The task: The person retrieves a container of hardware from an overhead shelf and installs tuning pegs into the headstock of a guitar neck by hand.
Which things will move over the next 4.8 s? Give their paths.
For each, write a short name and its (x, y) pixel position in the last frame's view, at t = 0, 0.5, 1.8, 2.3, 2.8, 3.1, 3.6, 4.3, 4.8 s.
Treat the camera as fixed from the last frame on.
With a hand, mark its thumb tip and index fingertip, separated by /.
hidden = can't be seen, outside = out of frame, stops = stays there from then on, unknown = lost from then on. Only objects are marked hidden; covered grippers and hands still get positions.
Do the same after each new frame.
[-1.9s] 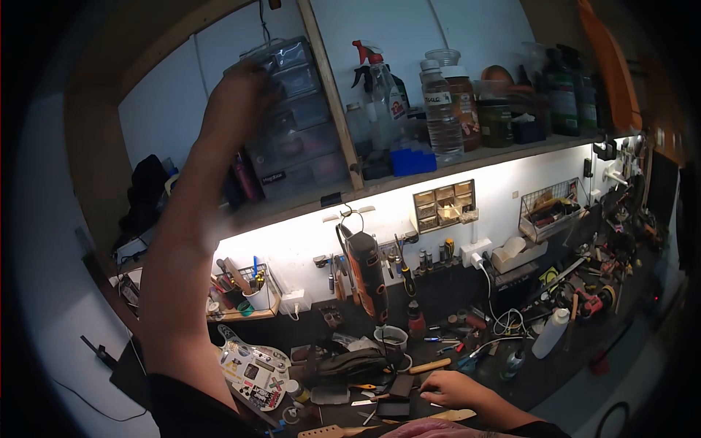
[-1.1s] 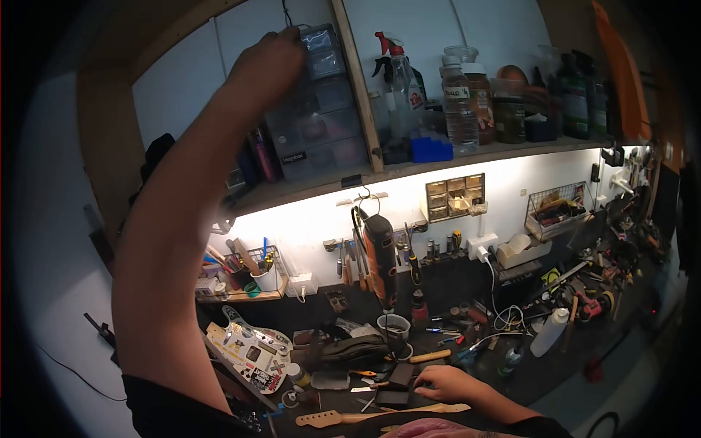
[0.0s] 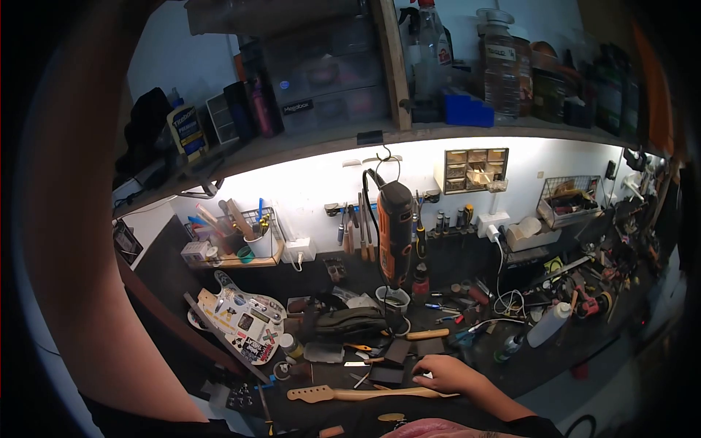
translucent plastic drawer with handle: (268, 13) outside hidden (260, 21) outside outside (292, 10) (304, 14) (304, 14)

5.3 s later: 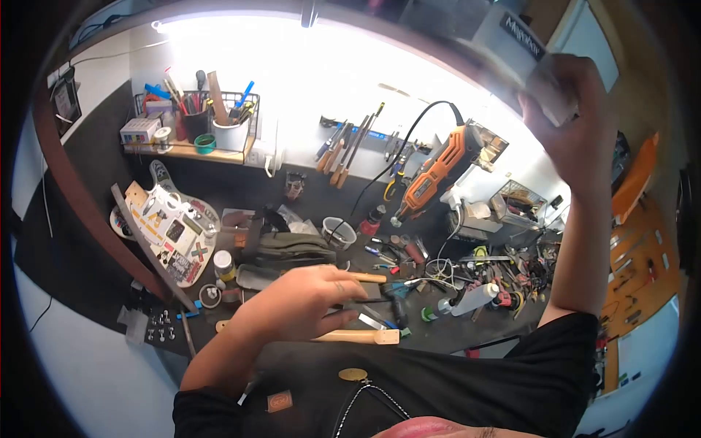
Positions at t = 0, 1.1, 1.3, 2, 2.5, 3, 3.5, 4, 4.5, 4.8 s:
Megabox drawer of guitar pickups: (520, 60) (554, 140) (544, 208) (356, 290) (339, 293) (347, 285) (518, 236) (544, 88) (569, 63) (560, 66)
left hand: (355, 309)/(363, 291) (452, 36)/outside (449, 159)/(407, 93) (339, 325)/(318, 276) (328, 320)/(308, 283) (309, 293)/(310, 259) (489, 252)/(428, 128) outside/(473, 8) (516, 13)/(508, 4) (538, 35)/(498, 1)
right hand: (527, 97)/(546, 61) (583, 203)/(608, 175) (557, 272)/(577, 265) (421, 319)/(437, 289) (394, 313)/(380, 288) (397, 338)/(406, 298) (542, 322)/(553, 284) (612, 123)/(567, 122) (623, 100)/(570, 90) (601, 94)/(554, 89)

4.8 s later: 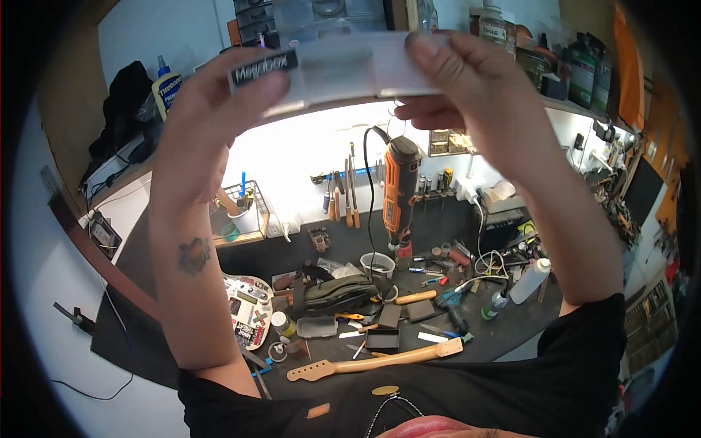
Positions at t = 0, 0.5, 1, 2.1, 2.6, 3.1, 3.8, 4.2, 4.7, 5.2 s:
Megabox drawer of guitar pickups: (334, 69) (329, 100) (329, 75) (314, 71) (313, 76) (313, 76) hidden hidden hidden hidden
clear hardware drawer with blue sticker: (332, 27) (332, 27) (332, 27) (322, 38) (324, 36) (308, 6) (383, 312) (369, 328) (362, 340) (352, 363)
left hand: (282, 79)/(282, 54) (296, 106)/(289, 89) (299, 105)/(272, 80) (325, 79)/(309, 81) (348, 85)/(316, 90) (347, 82)/(313, 94) (306, 288)/(331, 264) (327, 341)/(318, 318) (329, 355)/(324, 340) (326, 383)/(322, 370)
right hand: (412, 37)/(401, 67) (438, 64)/(408, 76) (424, 85)/(457, 67) (343, 42)/(338, 23) (351, 54)/(361, 11) (354, 24)/outside (458, 345)/(473, 352) (440, 318)/(436, 305) (409, 326)/(400, 328) (408, 358)/(407, 365)

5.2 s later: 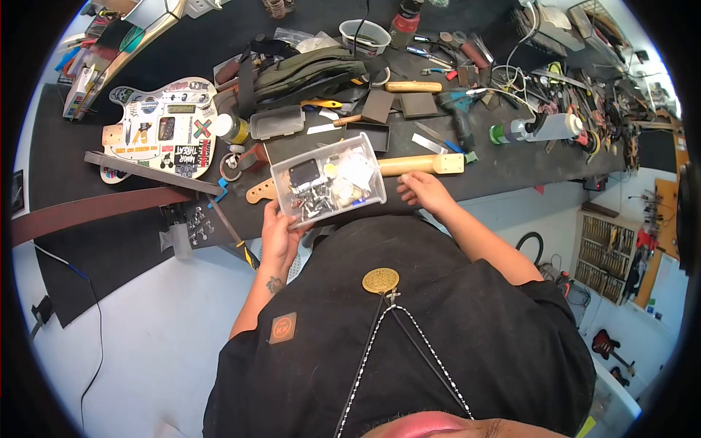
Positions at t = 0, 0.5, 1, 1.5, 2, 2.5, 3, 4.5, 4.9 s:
clear hardware drawer with blue sticker: (328, 180) (345, 125) stops
left hand: (294, 214)/(287, 193) (315, 150)/(306, 135) (318, 174)/(312, 158) (345, 202)/(346, 193) (346, 203)/(347, 194) (348, 207)/(347, 201) (348, 207)/(345, 199) (310, 202)/(307, 196) (308, 202)/(306, 198)
right hand: (403, 176)/(399, 183) (404, 205)/(404, 207) (398, 235)/(398, 230) (380, 206)/(382, 201) (388, 188)/(390, 185) (377, 223)/(378, 217) (335, 135)/(341, 126) (314, 200)/(318, 196) (314, 198)/(314, 190)

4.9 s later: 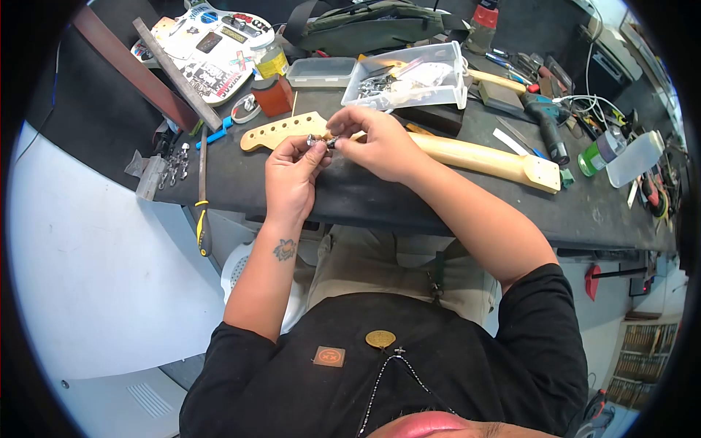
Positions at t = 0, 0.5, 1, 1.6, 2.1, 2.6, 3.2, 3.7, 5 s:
wooden guitar neck: (422, 147) (422, 147) (422, 147) (422, 147) (424, 144) (422, 147) (447, 164) (369, 178) (366, 176)
chrome tuning peg: (320, 141) (321, 144) (321, 144) (318, 145) (296, 106) (306, 116) (286, 161) (281, 193) (280, 191)
small metal tuner bushing: (333, 142) (333, 145) (333, 144) (331, 140) (339, 132) (344, 138) (336, 148) (286, 168) (289, 172)
left hand: (319, 144)/(318, 139) (317, 143)/(317, 138) (314, 141)/(316, 139) (308, 138)/(312, 136) (302, 108)/(294, 104) (307, 118)/(303, 102) (289, 169)/(277, 151) (289, 195)/(272, 176) (290, 194)/(272, 177)
right hand: (332, 139)/(337, 132) (330, 139)/(332, 140) (328, 141)/(328, 136) (333, 145)/(326, 135) (344, 134)/(344, 124) (349, 139)/(349, 130) (340, 148)/(340, 137) (294, 163)/(291, 158) (287, 165)/(300, 167)

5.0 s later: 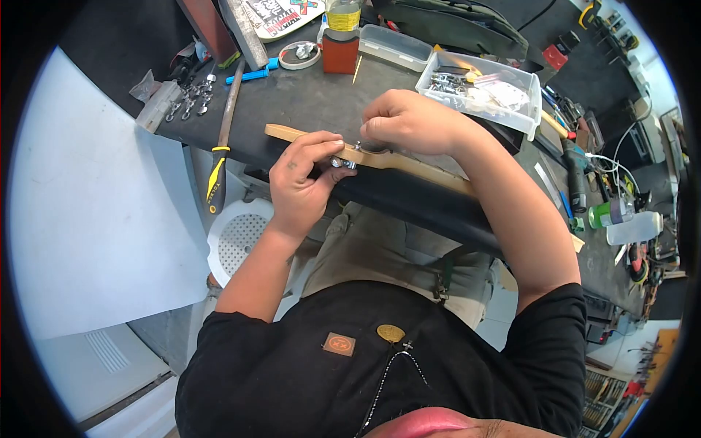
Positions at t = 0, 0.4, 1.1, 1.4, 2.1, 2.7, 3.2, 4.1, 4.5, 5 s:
chrome tuning peg: (344, 163) (344, 165) (343, 162) (345, 159) (345, 157) (345, 159) (355, 152) hidden hidden hidden
left hand: (351, 169)/(342, 145) (348, 170)/(342, 147) (347, 167)/(340, 144) (346, 166)/(339, 140) (345, 164)/(339, 139) (347, 165)/(337, 144) (351, 161)/(347, 142) (354, 151)/(350, 141) (356, 147)/(351, 137) (357, 146)/(352, 136)
right hand: (364, 137)/(368, 142) (355, 142)/(359, 143) (347, 132)/(366, 140) (352, 133)/(361, 140) (349, 131)/(358, 139) (348, 137)/(355, 143) (349, 129)/(358, 138) (354, 129)/(358, 135) stops

